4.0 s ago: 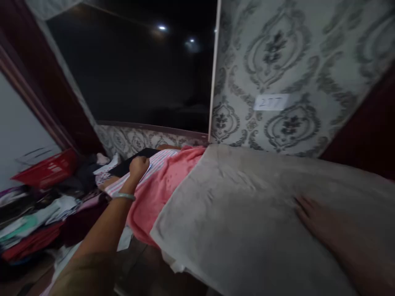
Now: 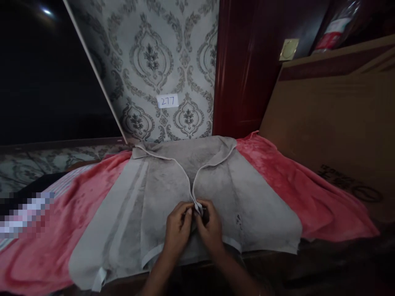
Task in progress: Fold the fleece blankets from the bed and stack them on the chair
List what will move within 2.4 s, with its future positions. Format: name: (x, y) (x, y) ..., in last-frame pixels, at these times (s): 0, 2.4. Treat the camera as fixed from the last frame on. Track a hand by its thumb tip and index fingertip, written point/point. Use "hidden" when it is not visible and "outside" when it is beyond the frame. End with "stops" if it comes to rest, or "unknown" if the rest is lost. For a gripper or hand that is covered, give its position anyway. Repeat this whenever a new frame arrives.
grey fleece blanket: (190, 193) (247, 192)
left hand: (190, 208)/(197, 208) (186, 124)/(193, 120)
right hand: (197, 212)/(194, 204) (367, 189)/(374, 187)

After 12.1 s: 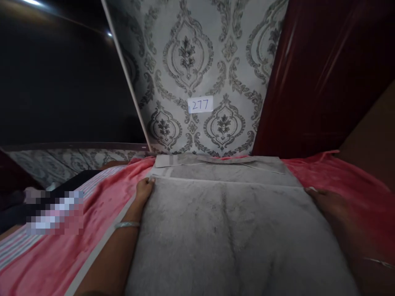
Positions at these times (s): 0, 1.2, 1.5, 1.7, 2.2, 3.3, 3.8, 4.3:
grey fleece blanket: (228, 243) (229, 232) (228, 237) (229, 238) (231, 241) (238, 248) (228, 228) (230, 238)
left hand: (154, 178)/(152, 184) (150, 173)/(148, 174) (156, 177)/(153, 179) (156, 177)/(154, 179) (156, 176)/(155, 180) (146, 155)/(143, 157) (162, 168)/(159, 170) (162, 168)/(158, 167)
right hand: (305, 186)/(308, 192) (320, 180)/(323, 184) (309, 185)/(312, 189) (307, 184)/(311, 190) (306, 186)/(311, 192) (332, 153)/(329, 156) (293, 175)/(294, 177) (293, 176)/(298, 173)

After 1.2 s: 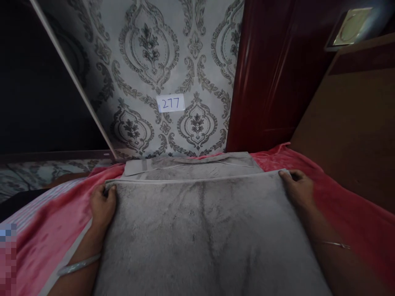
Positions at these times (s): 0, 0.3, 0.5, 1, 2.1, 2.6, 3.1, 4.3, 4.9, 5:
grey fleece blanket: (207, 243) (207, 246) (208, 247) (211, 249) (215, 260) (208, 233) (209, 245) stops
left hand: (115, 188)/(112, 190) (124, 191)/(121, 193) (124, 191)/(123, 193) (124, 190)/(124, 194) (108, 167)/(104, 170) (132, 179)/(129, 181) (132, 179)/(127, 178) (119, 234)/(114, 222) (163, 207)/(163, 194) (164, 206)/(163, 194)
right hand: (279, 172)/(282, 175) (272, 177)/(274, 180) (270, 177)/(273, 181) (270, 178)/(274, 183) (285, 148)/(284, 151) (259, 169)/(261, 171) (260, 170)/(263, 167) (220, 204)/(217, 191) (223, 201)/(223, 188) (246, 195)/(247, 184)

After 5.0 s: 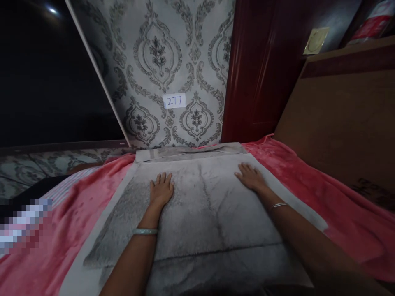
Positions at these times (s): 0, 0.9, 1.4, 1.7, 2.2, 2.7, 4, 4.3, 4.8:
left hand: (172, 182)/(170, 175) (174, 182)/(169, 174) (174, 182)/(169, 175) (175, 182)/(170, 174) (166, 183)/(163, 175) (148, 189)/(145, 183) (170, 174)/(167, 168) (153, 175)/(149, 172) (160, 183)/(156, 176)
right hand: (236, 173)/(238, 166) (245, 162)/(246, 157) (192, 197)/(189, 182) (235, 198)/(236, 185) (220, 194)/(216, 178) (161, 186)/(161, 178) (189, 190)/(187, 180) (190, 189)/(187, 179) (178, 214)/(176, 197)

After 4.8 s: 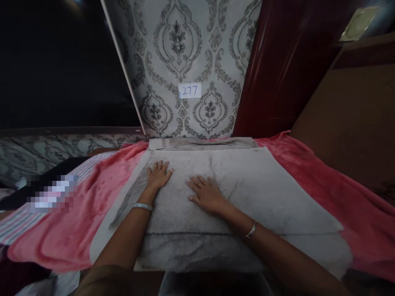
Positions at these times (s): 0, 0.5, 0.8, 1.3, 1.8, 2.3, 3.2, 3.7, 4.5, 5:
grey fleece blanket: (217, 189) (217, 189) (217, 189) (218, 199) (220, 197) (242, 189) (240, 188) (238, 187) (242, 189) (242, 189)
left hand: (171, 169)/(167, 162) (169, 170)/(168, 164) (154, 208)/(156, 193) (115, 224)/(110, 218) (124, 196)/(123, 202) (234, 212)/(237, 209) (221, 205)/(234, 197) (238, 216)/(246, 211) (231, 201)/(232, 186) (223, 214)/(220, 191)
right hand: (188, 197)/(186, 183) (309, 203)/(314, 195) (258, 203)/(252, 188) (252, 210)/(247, 193) (249, 206)/(245, 191) (237, 172)/(234, 170) (214, 154)/(213, 142) (223, 156)/(220, 146) (219, 150)/(217, 141) (213, 160)/(213, 153)

